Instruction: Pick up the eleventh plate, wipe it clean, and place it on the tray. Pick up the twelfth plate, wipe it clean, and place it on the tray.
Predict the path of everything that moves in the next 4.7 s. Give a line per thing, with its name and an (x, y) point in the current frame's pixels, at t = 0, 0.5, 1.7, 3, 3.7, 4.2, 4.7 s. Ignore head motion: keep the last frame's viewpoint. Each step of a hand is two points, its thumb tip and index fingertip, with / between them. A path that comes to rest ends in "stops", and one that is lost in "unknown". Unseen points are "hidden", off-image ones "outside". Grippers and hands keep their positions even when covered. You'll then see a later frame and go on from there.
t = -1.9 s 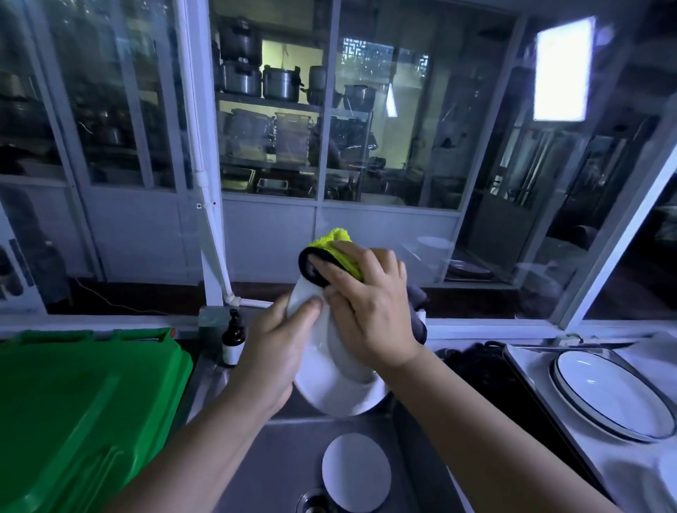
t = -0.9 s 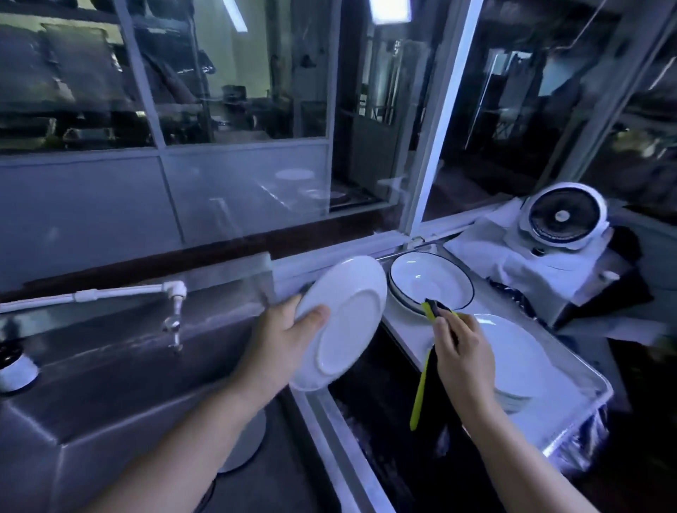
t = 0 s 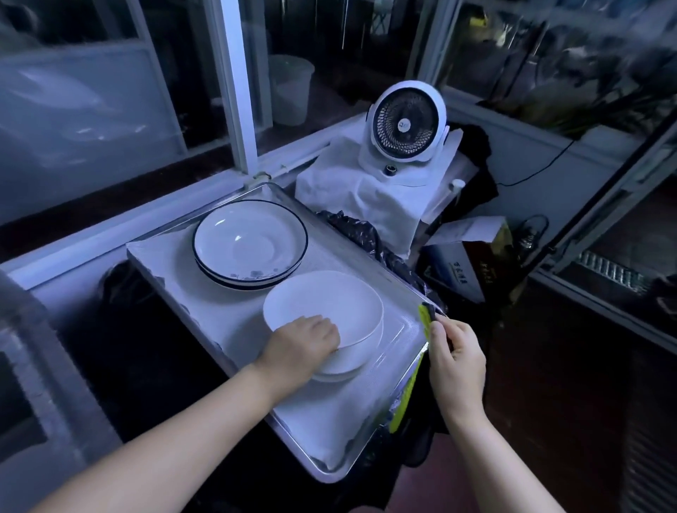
white plate: (25, 478) (25, 478) (25, 478) (25, 478) (14, 501) outside outside
yellow-green and dark gray cloth: (418, 376) (410, 377) (337, 321) outside outside outside outside
left hand: (312, 339)/(322, 341) (338, 394)/(326, 353) (291, 371)/(259, 338) outside outside outside unknown
right hand: (435, 325)/(428, 316) (425, 329)/(418, 320) (279, 343)/(266, 324) outside outside outside outside

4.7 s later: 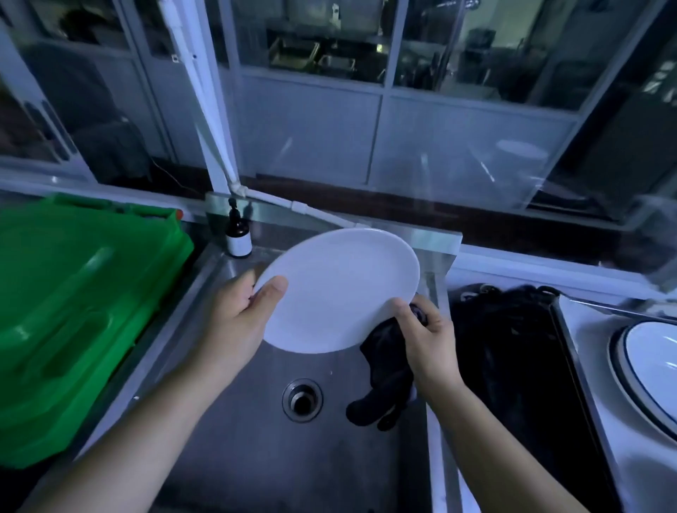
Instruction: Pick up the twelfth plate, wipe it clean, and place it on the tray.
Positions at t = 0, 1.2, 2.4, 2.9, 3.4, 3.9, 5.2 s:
white plate: (336, 290) (218, 134) (274, 161) (268, 222) (296, 151) (254, 142) (272, 154)
yellow-green and dark gray cloth: (386, 368) (263, 221) (388, 226) (346, 156) (393, 230) (397, 134) (380, 267)
left hand: (282, 277)/(277, 297) (71, 45)/(143, 92) (156, 121)/(207, 150) (221, 68)/(147, 141) (131, 51)/(208, 105) (81, 3)/(182, 115) (112, 77)/(174, 110)
right hand: (393, 300)/(396, 322) (162, 238)/(159, 197) (387, 96)/(376, 80) (273, 35)/(273, 14) (411, 96)/(409, 118) (351, 140)/(405, 69) (407, 139)/(406, 121)

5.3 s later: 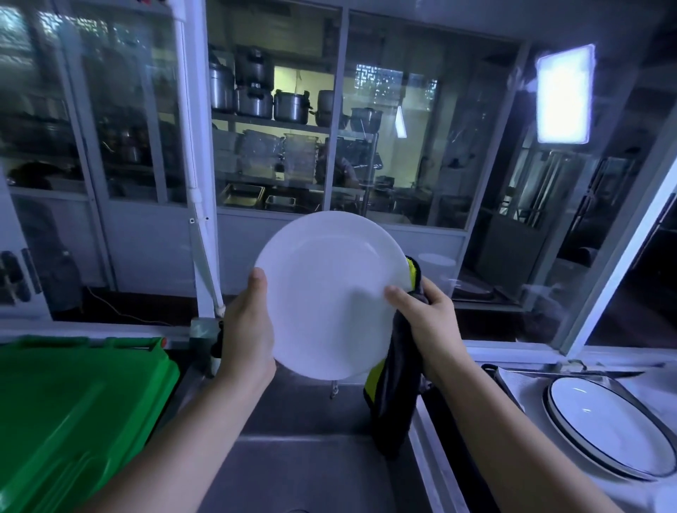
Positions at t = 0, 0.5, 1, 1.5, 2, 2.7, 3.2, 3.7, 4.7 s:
white plate: (332, 295) (307, 282) (315, 287) (317, 293) (323, 304) (309, 353) (337, 264) (331, 301) (339, 311)
yellow-green and dark gray cloth: (398, 360) (355, 303) (352, 325) (323, 307) (331, 286) (327, 298) (344, 351) (376, 336) (380, 346)
left hand: (253, 265)/(283, 275) (297, 256)/(315, 275) (274, 269)/(285, 274) (280, 259)/(288, 264) (290, 267)/(298, 267) (320, 296)/(316, 310) (317, 278)/(300, 310) (322, 268)/(312, 287) (326, 291)/(328, 297)
right hand: (383, 291)/(384, 287) (353, 304)/(346, 289) (334, 341)/(340, 314) (304, 331)/(301, 307) (320, 305)/(318, 285) (311, 272)/(298, 262) (378, 260)/(357, 271) (396, 252)/(391, 278) (393, 265)/(389, 288)

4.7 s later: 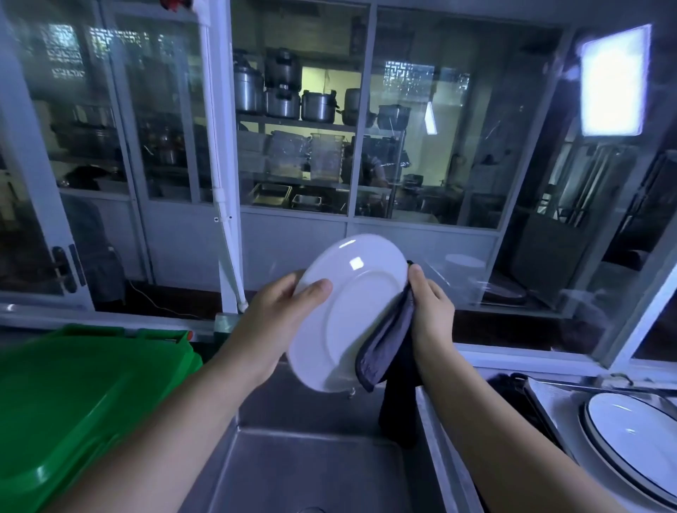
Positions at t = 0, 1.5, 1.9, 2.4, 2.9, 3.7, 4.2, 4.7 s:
white plate: (348, 313) (319, 301) (310, 295) (314, 273) (318, 281) (378, 323) (409, 360) (435, 419)
yellow-green and dark gray cloth: (392, 351) (334, 288) (359, 312) (311, 313) (396, 333) (471, 378) (498, 377) (490, 396)
left hand: (331, 293)/(335, 298) (277, 263)/(294, 273) (258, 258)/(279, 265) (258, 256)/(290, 274) (252, 259)/(274, 262) (365, 375)/(362, 329) (403, 373)/(407, 345) (459, 395)/(430, 386)
right hand: (408, 267)/(403, 291) (306, 312)/(311, 277) (353, 327)/(345, 311) (293, 332)/(291, 305) (397, 296)/(402, 261) (439, 303)/(448, 301) (464, 301)/(469, 317) (430, 335)/(434, 338)

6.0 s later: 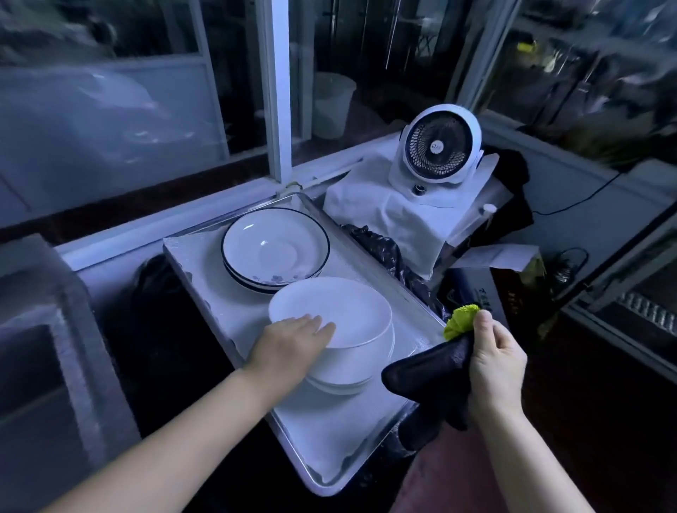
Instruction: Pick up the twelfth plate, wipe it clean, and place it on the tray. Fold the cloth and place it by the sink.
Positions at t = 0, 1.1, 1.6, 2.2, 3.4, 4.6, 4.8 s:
white plate: (330, 313) (338, 326) stops
yellow-green and dark gray cloth: (439, 372) (384, 325) (352, 314) (343, 343) (96, 447) hidden hidden
left hand: (304, 336)/(323, 334) (350, 398)/(335, 351) (333, 386)/(278, 335) (333, 403)/(277, 347) (89, 430)/(92, 408) unknown
right hand: (481, 310)/(459, 321) (376, 277)/(373, 270) (309, 325)/(301, 295) (309, 353)/(289, 332) (100, 512)/(99, 388) outside unknown

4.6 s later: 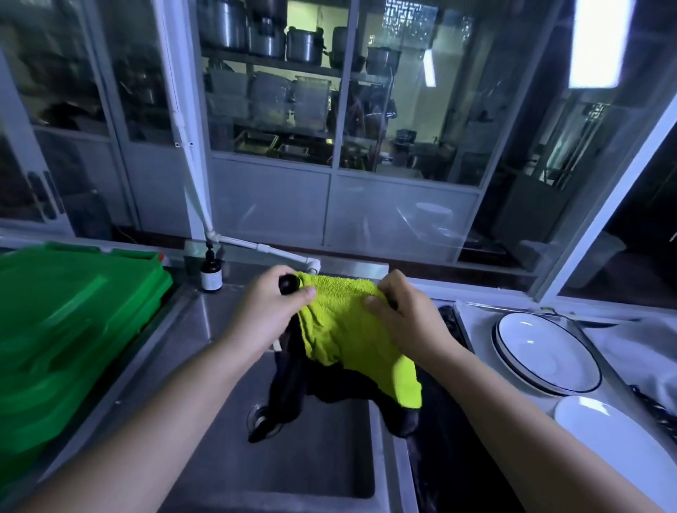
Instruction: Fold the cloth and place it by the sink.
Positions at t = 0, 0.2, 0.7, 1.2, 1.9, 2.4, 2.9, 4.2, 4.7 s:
yellow-green and dark gray cloth: (344, 344) (336, 327) (320, 371) (311, 479) (293, 512) (287, 491) (307, 440) outside outside
left hand: (317, 288)/(306, 281) (311, 251)/(309, 243) (251, 328)/(279, 308) (238, 442)/(250, 420) (270, 501)/(261, 477) outside (261, 406)/(261, 412) outside outside
right hand: (362, 298)/(383, 302) (364, 323)/(380, 305) (386, 379)/(392, 366) (370, 439)/(368, 424) (338, 497)/(338, 490) (351, 459)/(351, 466) (381, 419)/(374, 413) outside outside

